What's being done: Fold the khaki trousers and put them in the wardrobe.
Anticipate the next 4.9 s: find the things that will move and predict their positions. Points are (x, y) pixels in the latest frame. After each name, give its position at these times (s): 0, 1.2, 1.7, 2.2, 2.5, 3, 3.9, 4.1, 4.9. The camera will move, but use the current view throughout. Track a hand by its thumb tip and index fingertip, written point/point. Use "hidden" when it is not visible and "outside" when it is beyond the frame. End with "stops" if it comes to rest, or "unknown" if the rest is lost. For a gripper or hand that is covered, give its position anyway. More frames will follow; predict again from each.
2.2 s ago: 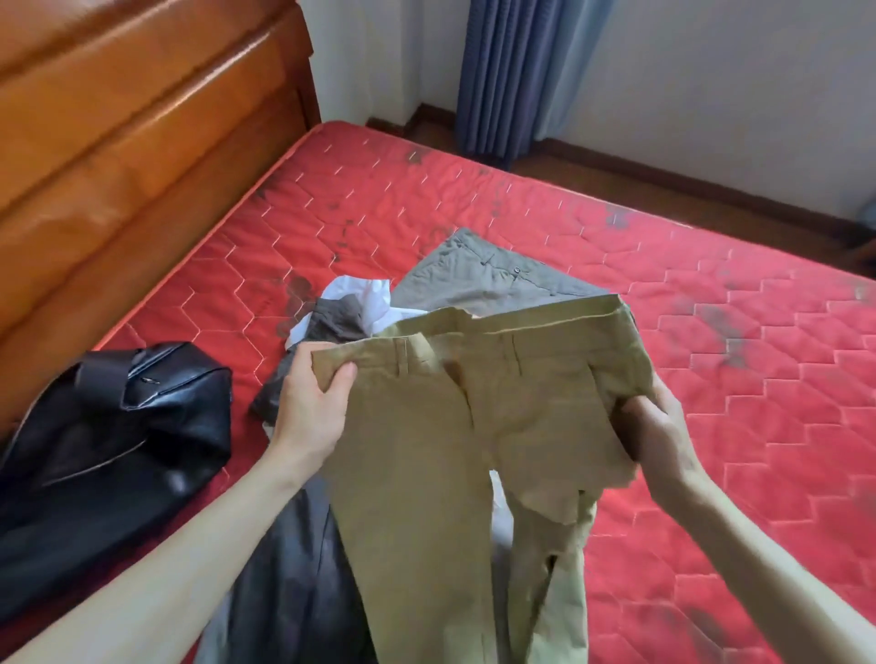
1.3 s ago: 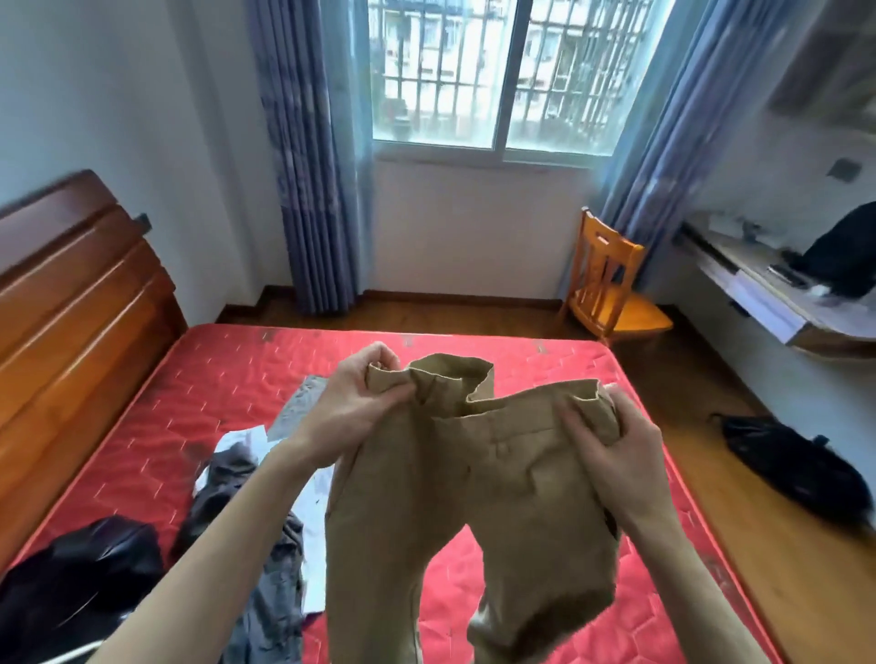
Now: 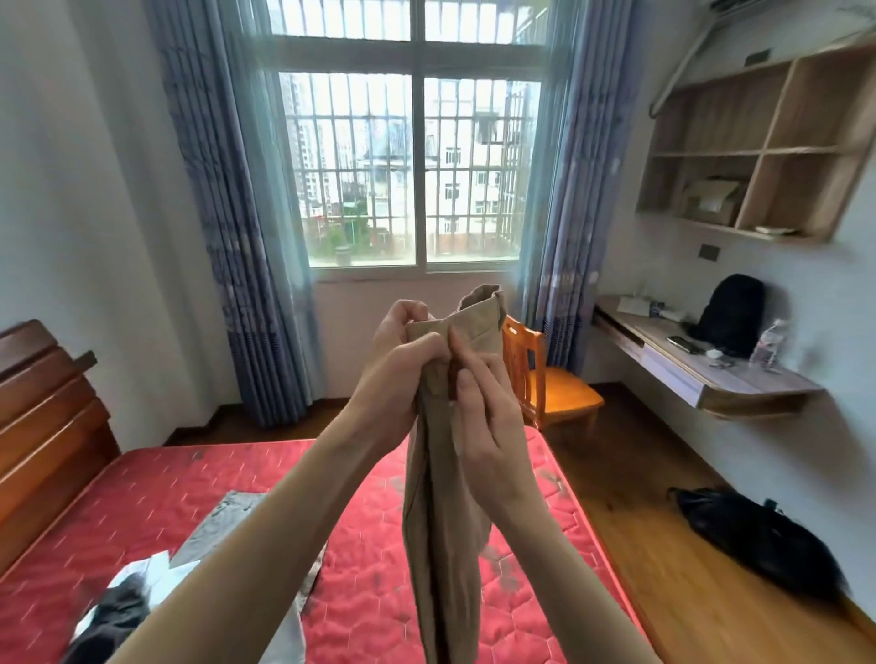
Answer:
khaki trousers: (445, 479) (464, 453) (396, 442) (382, 387) (360, 322) (402, 397) (422, 631) (425, 653) outside
left hand: (448, 354)/(431, 328) (422, 337)/(426, 320) (373, 326)/(367, 312) (344, 287)/(340, 291) (328, 208)/(342, 211) (362, 392)/(370, 386) outside outside outside
right hand: (464, 371)/(450, 333) (491, 338)/(479, 314) (430, 352)/(437, 344) (403, 289)/(411, 294) (404, 212)/(408, 215) (417, 387)/(427, 390) outside outside outside

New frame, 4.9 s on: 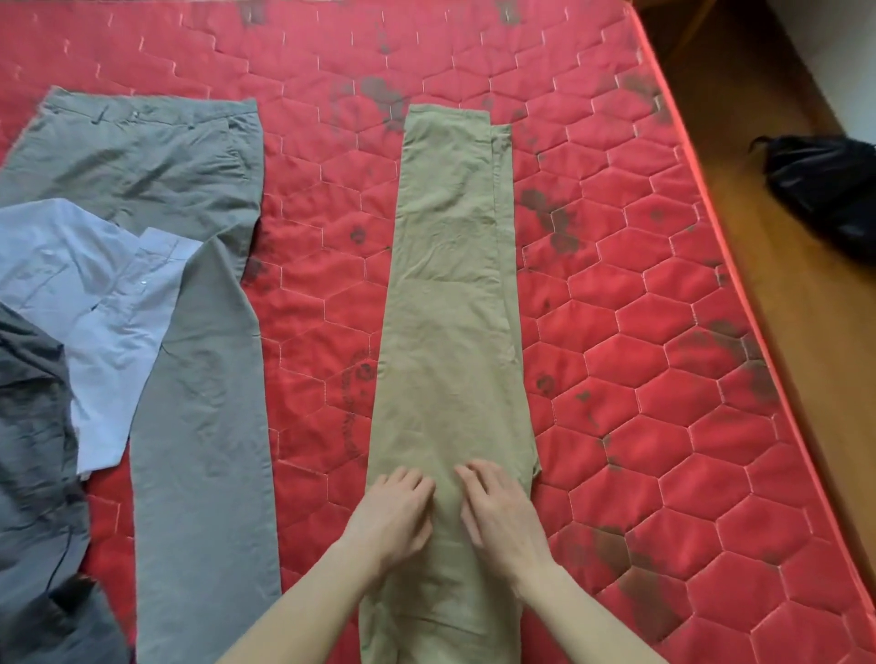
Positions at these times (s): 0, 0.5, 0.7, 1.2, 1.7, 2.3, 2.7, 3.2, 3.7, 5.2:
khaki trousers: (449, 383) (452, 309) (455, 292) (460, 284) (467, 284) (468, 298) (471, 336) (468, 371) (467, 398) (459, 458)
left hand: (424, 523)/(420, 509) (436, 391)/(423, 356) (444, 304)/(425, 270) (447, 254)/(433, 227) (439, 244)/(413, 219) (429, 286)/(424, 262) (451, 352)/(447, 330) (465, 443)/(464, 394) (452, 486)/(445, 433) (372, 600)/(425, 603)
right hand: (464, 505)/(456, 475) (476, 379)/(489, 357) (476, 297)/(497, 270) (507, 219)/(499, 234) (519, 189)/(511, 202) (509, 257)/(513, 282) (519, 310)/(519, 344) (528, 383)/(542, 411) (479, 479)/(489, 436) (518, 630)/(464, 615)

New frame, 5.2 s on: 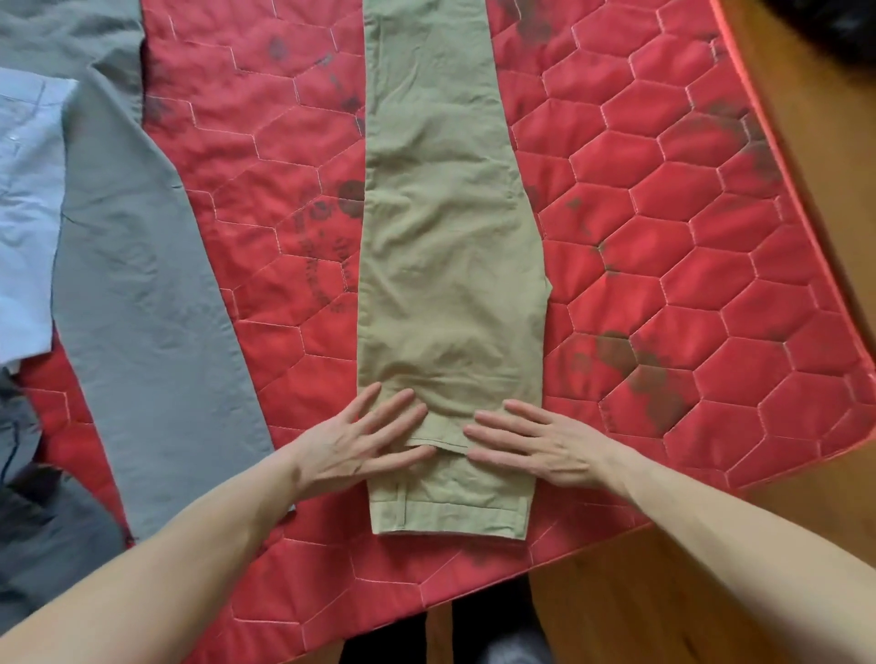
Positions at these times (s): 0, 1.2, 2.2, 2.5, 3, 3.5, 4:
khaki trousers: (445, 288) (449, 216) (445, 199) (447, 192) (467, 196) (449, 185) (445, 168)
left hand: (374, 441)/(430, 434) (394, 311)/(380, 325) (373, 330)/(412, 301) (372, 330)/(416, 294) (434, 319)/(422, 330) (392, 271)/(403, 326) (417, 276)/(395, 250)
right hand: (530, 445)/(473, 438) (530, 319)/(534, 339) (561, 348)/(505, 307) (526, 332)/(494, 293) (563, 314)/(559, 310) (553, 254)/(553, 280) (536, 231)/(543, 205)

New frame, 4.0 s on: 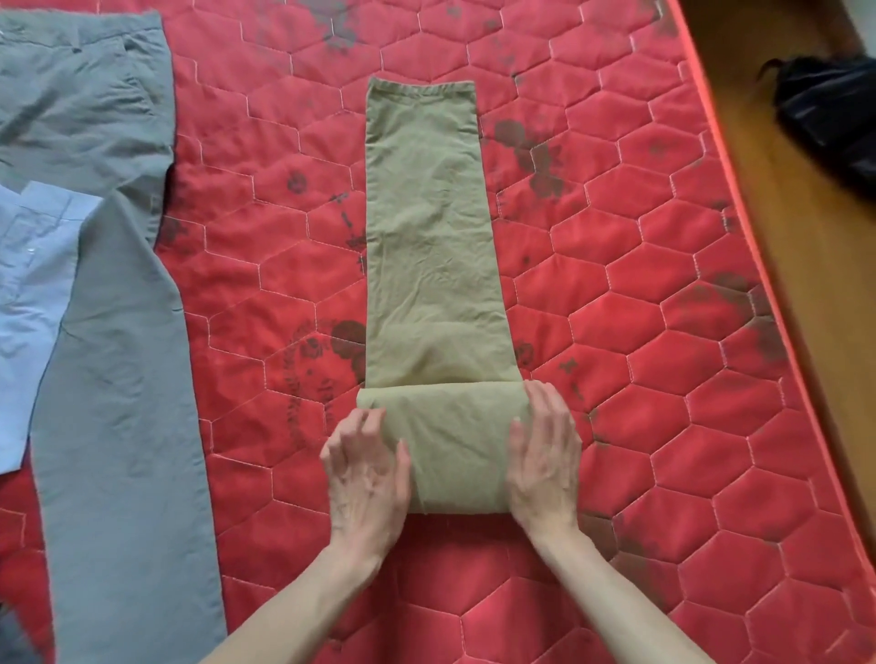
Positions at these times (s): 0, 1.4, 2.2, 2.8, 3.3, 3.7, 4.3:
khaki trousers: (438, 335) (444, 334) (443, 317) (428, 316) stops
left hand: (395, 443)/(377, 411) (379, 453)/(399, 393) (369, 406)/(384, 402) (366, 357)/(361, 401) (346, 317)/(341, 349) (362, 302)/(348, 334) (358, 363)/(394, 329)
right hand: (521, 417)/(533, 384) (537, 406)/(505, 385) (563, 347)/(524, 358) (518, 306)/(507, 341) (519, 302)/(521, 319) (520, 307)/(520, 323) (524, 359)/(499, 311)

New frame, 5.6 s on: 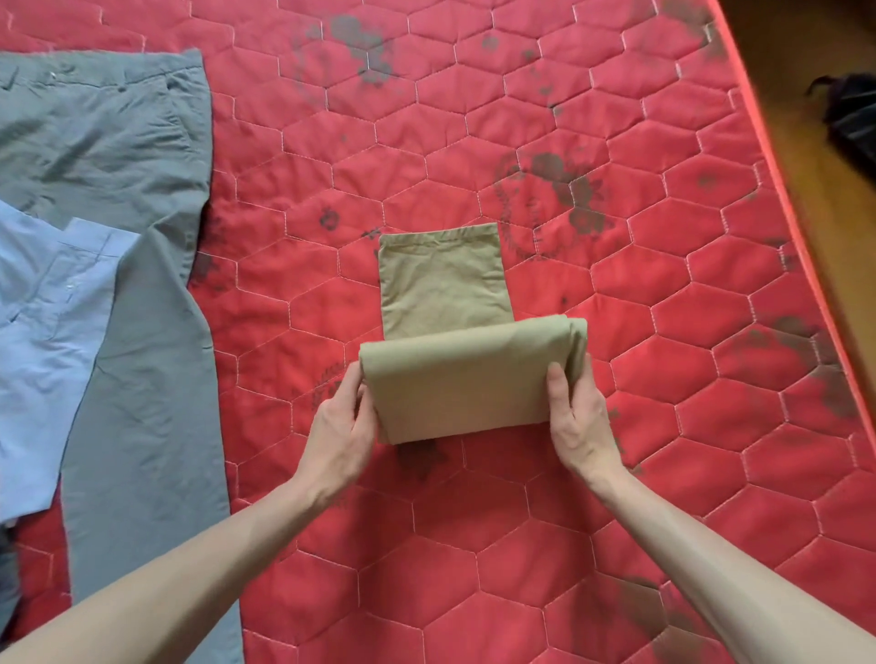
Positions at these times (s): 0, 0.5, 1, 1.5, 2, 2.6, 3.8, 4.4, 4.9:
khaki trousers: (463, 353) (461, 343) (464, 342) (467, 372) (442, 343) (438, 342) hidden hidden hidden
left hand: (375, 379)/(392, 367) (399, 350)/(384, 350) (362, 366)/(410, 323) (375, 408)/(383, 377) (347, 334)/(366, 357) (400, 333)/(379, 339) unknown
right hand: (554, 367)/(557, 339) (534, 347)/(555, 329) (580, 361)/(527, 317) (546, 377)/(525, 353) (528, 325)/(528, 345) (509, 291)/(519, 285) unknown

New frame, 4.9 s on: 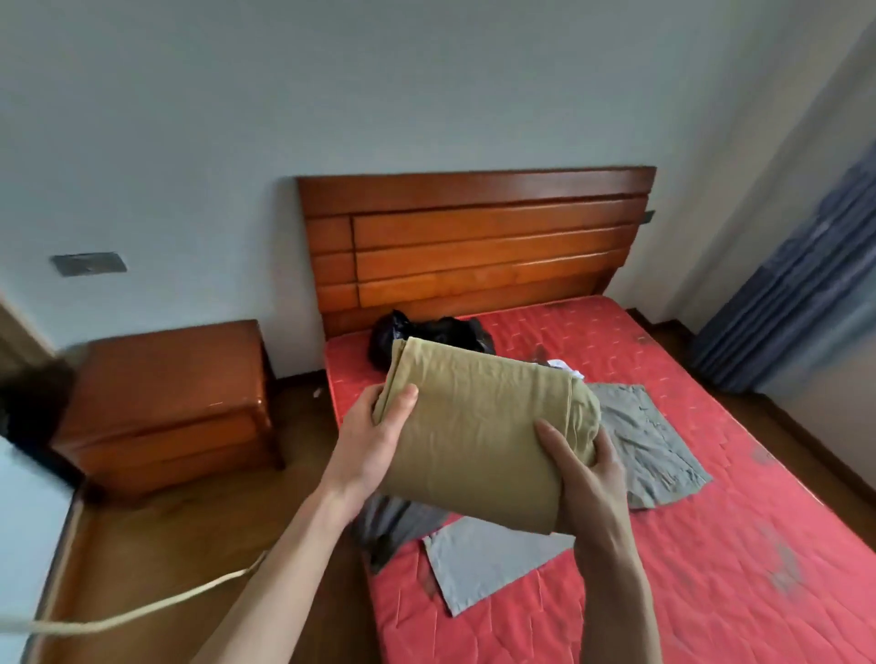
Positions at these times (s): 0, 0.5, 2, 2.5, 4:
khaki trousers: (482, 435) (140, 334) outside outside outside
wardrobe sliding door: (27, 534) (27, 534) (27, 534) (27, 534) outside
left hand: (413, 384)/(413, 390) (53, 315)/(57, 322) outside outside outside
right hand: (540, 428)/(555, 409) (191, 309)/(213, 289) outside outside outside

